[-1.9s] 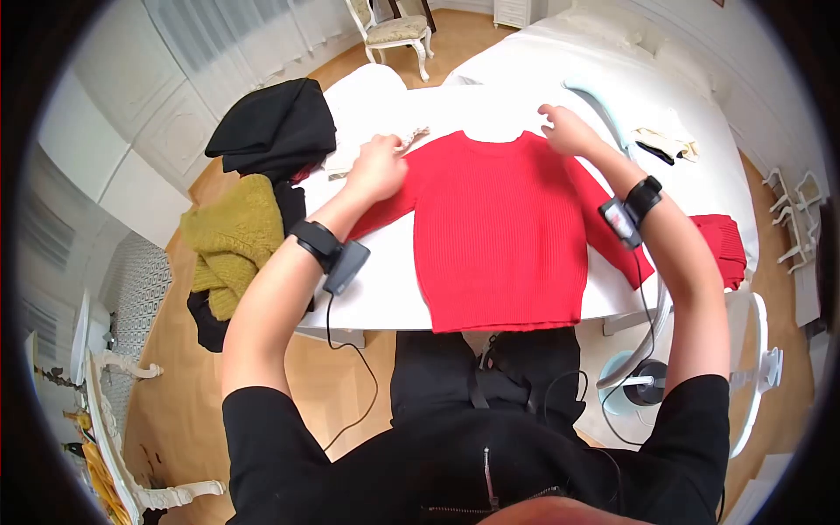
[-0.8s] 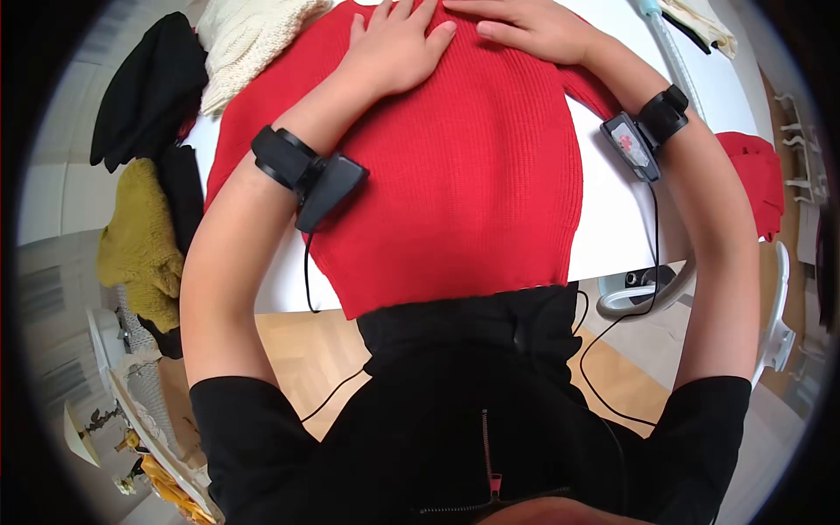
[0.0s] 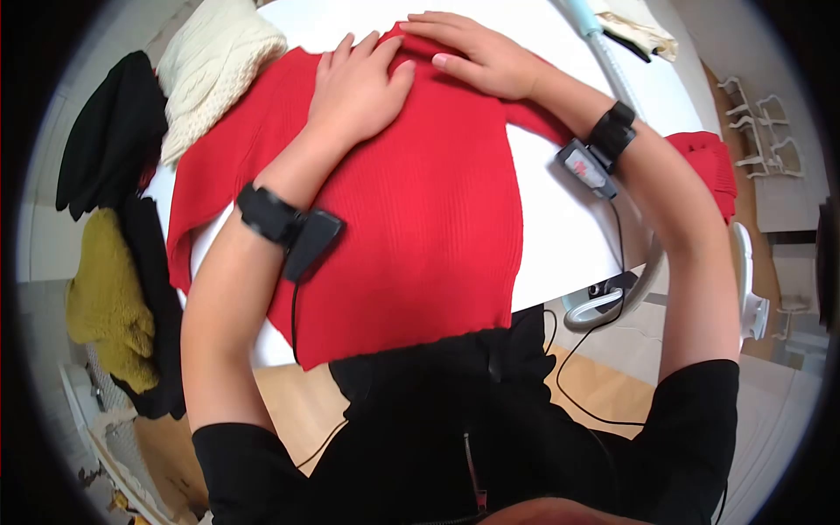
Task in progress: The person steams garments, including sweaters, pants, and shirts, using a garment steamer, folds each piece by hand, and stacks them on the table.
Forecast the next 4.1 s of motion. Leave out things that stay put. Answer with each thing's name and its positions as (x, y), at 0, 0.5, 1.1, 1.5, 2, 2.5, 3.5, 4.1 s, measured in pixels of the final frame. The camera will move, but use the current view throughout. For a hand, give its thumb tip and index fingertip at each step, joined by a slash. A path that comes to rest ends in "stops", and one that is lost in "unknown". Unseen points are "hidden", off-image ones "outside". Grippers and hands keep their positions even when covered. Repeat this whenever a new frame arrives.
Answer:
red fine-ribbed sweater: (400, 184) (407, 175) (381, 179) (403, 174) (388, 191) (409, 186) (359, 200) (369, 201)
light blue garment steamer wand: (580, 13) (580, 13) outside outside (440, 21) (619, 92) (472, 39) (436, 178)
left hand: (405, 68)/(391, 36) (397, 72)/(392, 40) (397, 71)/(391, 39) (390, 63)/(397, 43) (337, 28)/(348, 22) (378, 60)/(374, 41) (260, 94)/(272, 77) (305, 100)/(298, 75)
right hand: (434, 59)/(409, 24) (528, 107)/(524, 61) (550, 1)/(575, 7) outside (558, 62)/(536, 19) (698, 155)/(679, 96) (615, 102)/(584, 32) (616, 230)/(570, 130)

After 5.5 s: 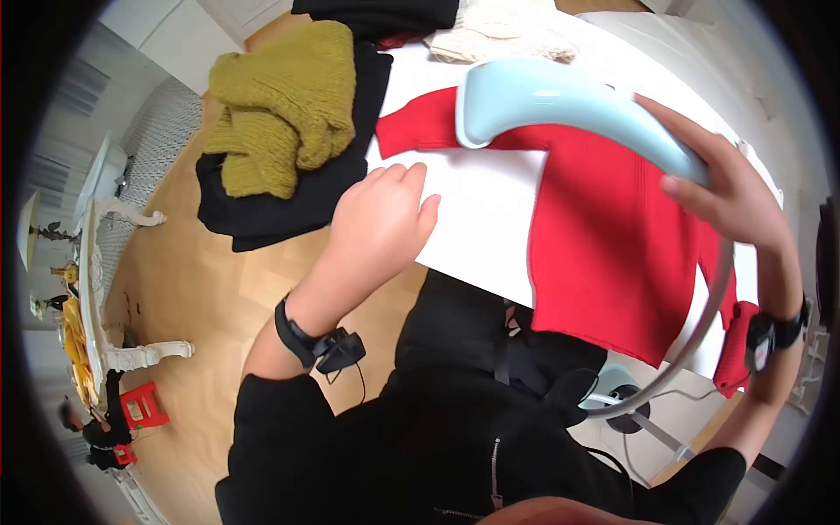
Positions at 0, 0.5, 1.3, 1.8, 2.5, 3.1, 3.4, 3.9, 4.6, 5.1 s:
red fine-ribbed sweater: (610, 236) (613, 219) (625, 229) (617, 209) (634, 215) (628, 200) (623, 199) (624, 206) (619, 225) (654, 230)
light blue garment steamer wand: (571, 102) (512, 104) (668, 134) (621, 284) (740, 199) (728, 120) (726, 113) (724, 110) (734, 134) (734, 134)
left hand: (437, 198)/(431, 169) (412, 179)/(397, 167) (565, 94)/(553, 94) (566, 110)/(562, 102) (568, 121)/(569, 105) (575, 134)/(573, 111) (575, 135)/(572, 111) (576, 135)/(573, 110) (563, 138)/(571, 111) (543, 288)/(562, 272)
right hand: (664, 188)/(644, 109) (586, 148)/(547, 88) (713, 205)/(704, 152) (692, 353)/(685, 281) (766, 305)/(776, 260) (735, 162)/(747, 163) (730, 153)/(741, 157) (725, 140)/(742, 133) (696, 131)/(660, 106) (679, 120)/(650, 112)

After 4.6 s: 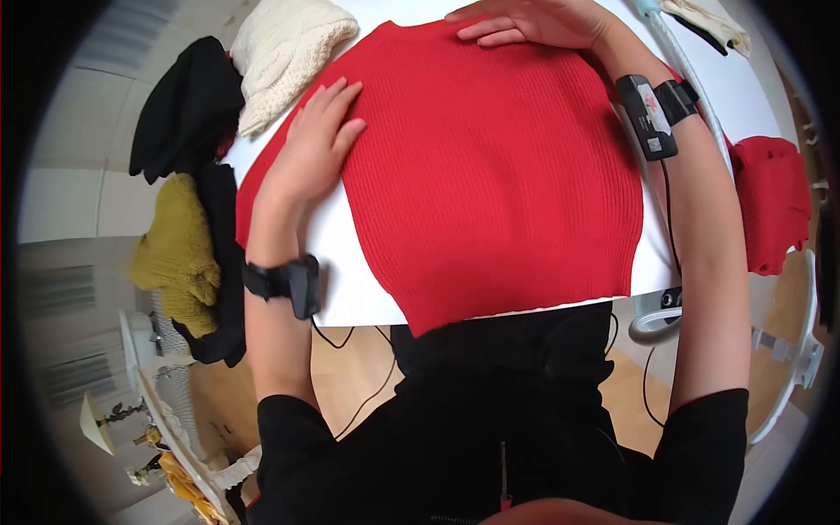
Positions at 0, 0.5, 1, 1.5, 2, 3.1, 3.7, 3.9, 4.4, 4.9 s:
red fine-ribbed sweater: (492, 164) (500, 155) (518, 136) (463, 95) (441, 88) (471, 74) (492, 62) (494, 62) (460, 60) (470, 79)
left hand: (366, 126)/(362, 90) (400, 309)/(408, 284) (427, 118)/(413, 109) (344, 71)/(342, 84) (348, 87)/(337, 72) (248, 213)/(247, 198) (386, 49)/(391, 5) (340, 43)/(350, 24) (428, 125)/(430, 57) (435, 103)/(419, 56)
right hand: outside outside/(454, 9) outside/(453, 10) outside/(459, 5) outside (369, 183)/(353, 136) (376, 186)/(383, 158) (367, 183)/(390, 171) (345, 183)/(370, 166) (665, 65)/(667, 54)

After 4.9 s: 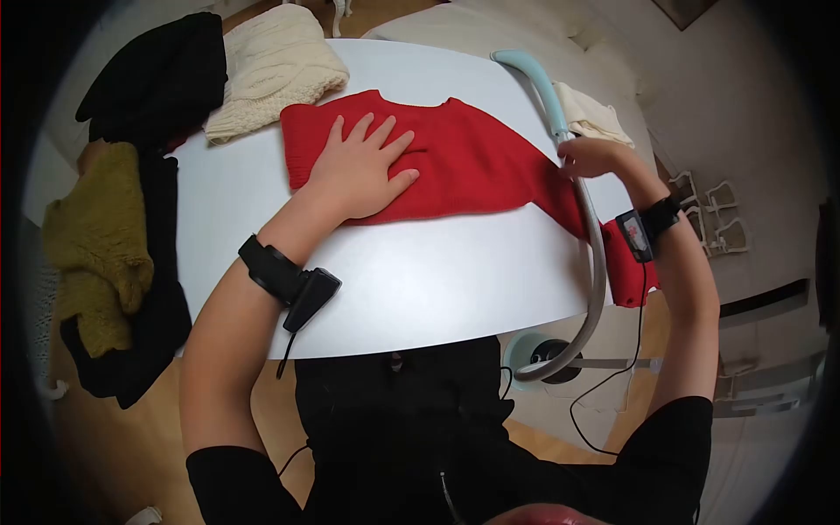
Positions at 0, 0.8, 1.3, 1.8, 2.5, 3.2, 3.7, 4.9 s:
red fine-ribbed sweater: (440, 160) (425, 161) (416, 161) (411, 160) (409, 157) (415, 156) (417, 148) (420, 175)
right hand: (563, 170)/(565, 162) (590, 153)/(554, 111) (470, 114)/(469, 97) (452, 151)/(441, 116) (441, 166)/(430, 128) (433, 169)/(426, 133) (429, 183)/(428, 135) (515, 165)/(508, 136)

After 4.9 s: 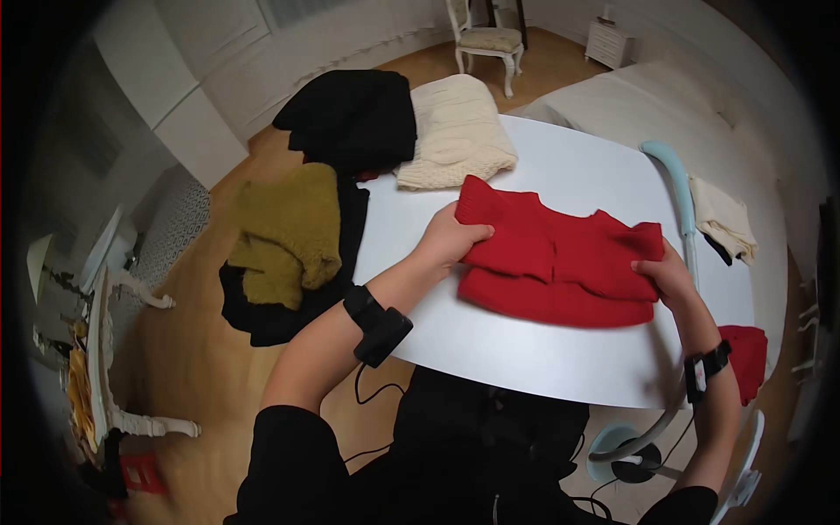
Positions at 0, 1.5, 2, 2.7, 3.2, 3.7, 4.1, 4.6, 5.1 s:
red fine-ribbed sweater: (558, 260) (415, 138) stops
red chunky-ribbed sweater: (744, 360) (744, 360) (744, 360) (744, 360) (723, 368) (734, 363) (758, 308) (563, 272) (569, 274)
left hand: (491, 228)/(488, 211) (422, 209)/(420, 209) (519, 198)/(523, 198) (539, 201)/(533, 216) (540, 205)/(534, 217) (541, 205)/(534, 219) (545, 210)/(539, 218) (546, 245)/(544, 206) (469, 198)/(492, 186)
right hand: (636, 264)/(636, 236) (450, 144)/(455, 118) (581, 205)/(583, 191) (750, 321)/(755, 290) (736, 376)/(742, 328) (754, 366)/(763, 338) (788, 325)/(796, 282) (581, 253)/(578, 212) (619, 224)/(612, 207)

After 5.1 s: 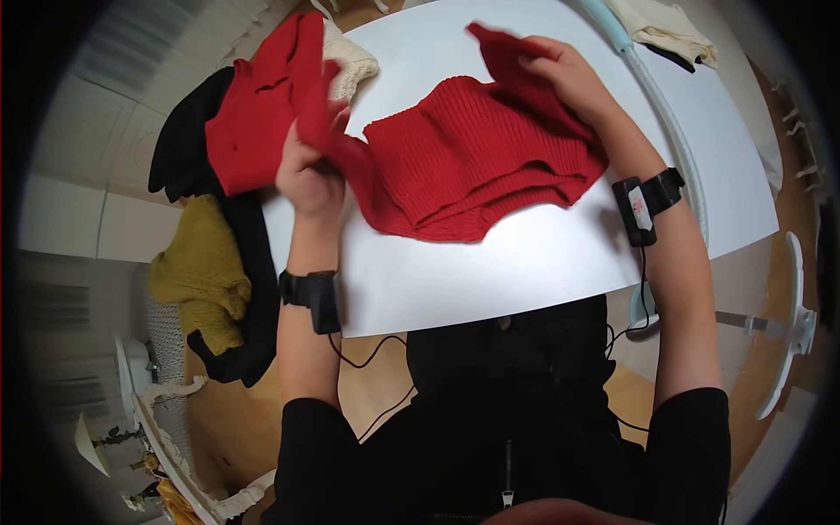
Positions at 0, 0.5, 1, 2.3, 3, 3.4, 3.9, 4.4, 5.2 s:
red chunky-ribbed sweater: (472, 157) (462, 176) (464, 180) (472, 236) (482, 463) (528, 404) (452, 332) (417, 490) (486, 198)
left hand: (307, 143)/(328, 113) (335, 244)/(319, 253) (402, 184)/(392, 177) (461, 370)/(478, 377) (422, 378)/(519, 306) (445, 311)/(512, 272) (321, 264)/(275, 225) (233, 388)/(150, 401) (410, 147)/(401, 115)
right hand: (523, 66)/(504, 51) (597, 13)/(576, 10) (622, 58)/(629, 35) (603, 227)/(580, 162) (645, 484)/(536, 410) (666, 322)/(538, 88) (677, 221)/(624, 149) unknown

